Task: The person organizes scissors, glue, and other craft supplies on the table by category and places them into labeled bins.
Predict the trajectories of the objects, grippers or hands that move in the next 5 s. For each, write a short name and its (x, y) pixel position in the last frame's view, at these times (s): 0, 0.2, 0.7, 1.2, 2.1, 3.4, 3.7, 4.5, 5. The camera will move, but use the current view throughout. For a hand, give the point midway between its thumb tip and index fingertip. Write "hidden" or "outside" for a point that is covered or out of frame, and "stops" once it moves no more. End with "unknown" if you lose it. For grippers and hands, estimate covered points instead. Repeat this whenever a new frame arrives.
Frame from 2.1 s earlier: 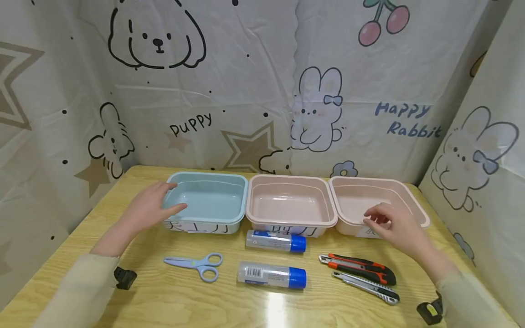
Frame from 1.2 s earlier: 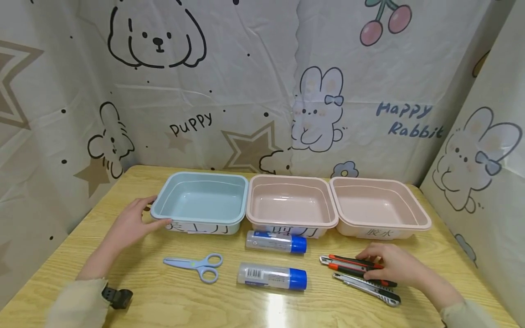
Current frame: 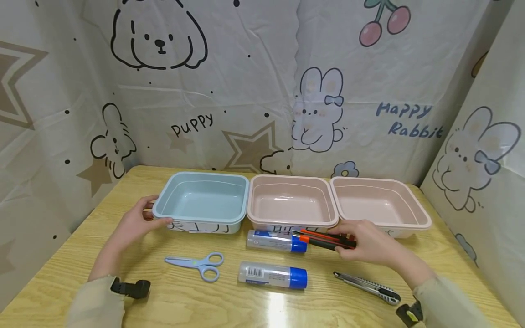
red and black utility knife: (325, 240) (312, 230) (275, 213) (238, 209) (199, 212) (212, 217) stops
right hand: (328, 239) (317, 231) (280, 214) (246, 210) (207, 210) (281, 219) (315, 243) (362, 288) (363, 282)

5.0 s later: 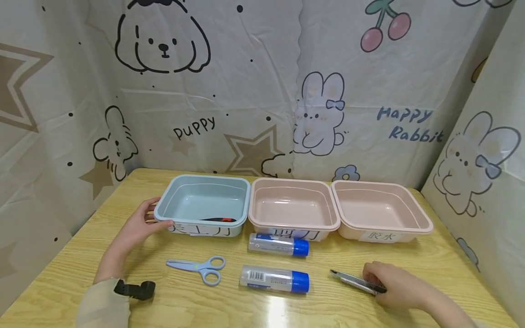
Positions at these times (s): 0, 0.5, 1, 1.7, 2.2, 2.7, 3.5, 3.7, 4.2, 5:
silver and black utility knife: (363, 284) (322, 253) (274, 227) (231, 212) (215, 210) (217, 217) stops
left hand: (168, 207) (169, 207) (168, 207) (168, 207) (168, 207) (168, 207) (175, 206) (182, 206) (207, 232) (210, 267)
right hand: (365, 286) (323, 253) (279, 227) (240, 213) (222, 209) (219, 211) (280, 204) (299, 207) (353, 212) (402, 215)

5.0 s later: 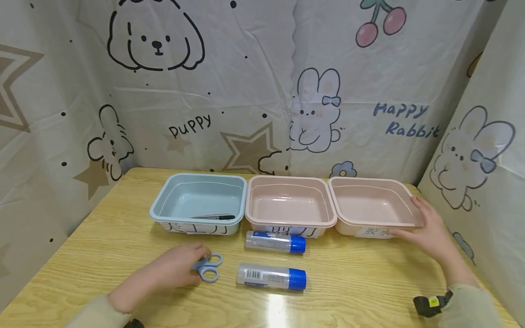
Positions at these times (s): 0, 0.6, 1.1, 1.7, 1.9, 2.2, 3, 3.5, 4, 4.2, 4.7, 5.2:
light blue scissors: (197, 265) (201, 263) (206, 261) (216, 269) (216, 269) (219, 264) (256, 228) (281, 211) (289, 207) (290, 209) (290, 219) (290, 219)
left hand: (207, 266) (206, 262) (212, 258) (223, 252) (218, 266) (213, 264) (254, 229) (279, 212) (288, 205) (288, 206) (286, 206) (279, 206)
right hand: (398, 211) (411, 213) stops

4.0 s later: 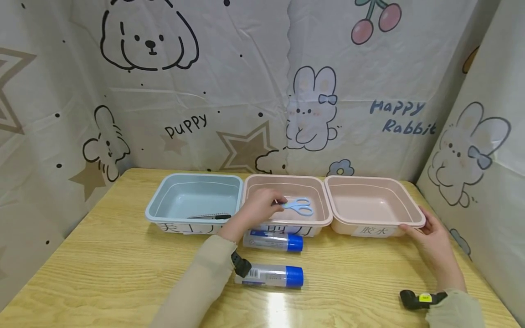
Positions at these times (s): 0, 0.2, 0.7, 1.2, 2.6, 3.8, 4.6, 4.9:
light blue scissors: (286, 206) (287, 208) (286, 218) stops
clear glue bottle with blue cap: (269, 275) (269, 275) (269, 275) (269, 275) (268, 269) (315, 247) (352, 218) (358, 209)
left hand: (285, 204) (285, 205) (284, 205) (276, 206) (259, 267) (298, 243) (331, 214) (339, 207)

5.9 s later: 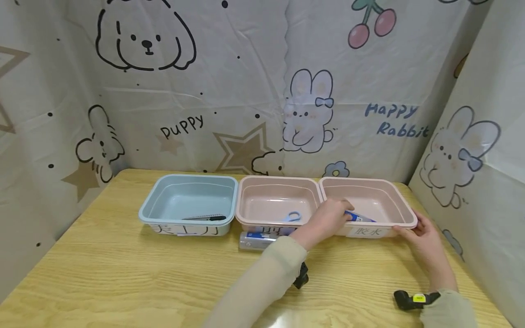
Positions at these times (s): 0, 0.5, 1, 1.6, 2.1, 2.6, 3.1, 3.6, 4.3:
clear glue bottle with blue cap: (360, 219) (354, 200) stops
clear glue bottle with blue cap: (265, 241) (265, 241) (270, 243) (268, 243) (271, 249) (304, 246) (338, 222) (357, 208) hidden
left hand: (351, 210) (326, 223) (284, 245) (263, 245) (263, 249) (289, 241) (318, 221) (337, 208) unknown

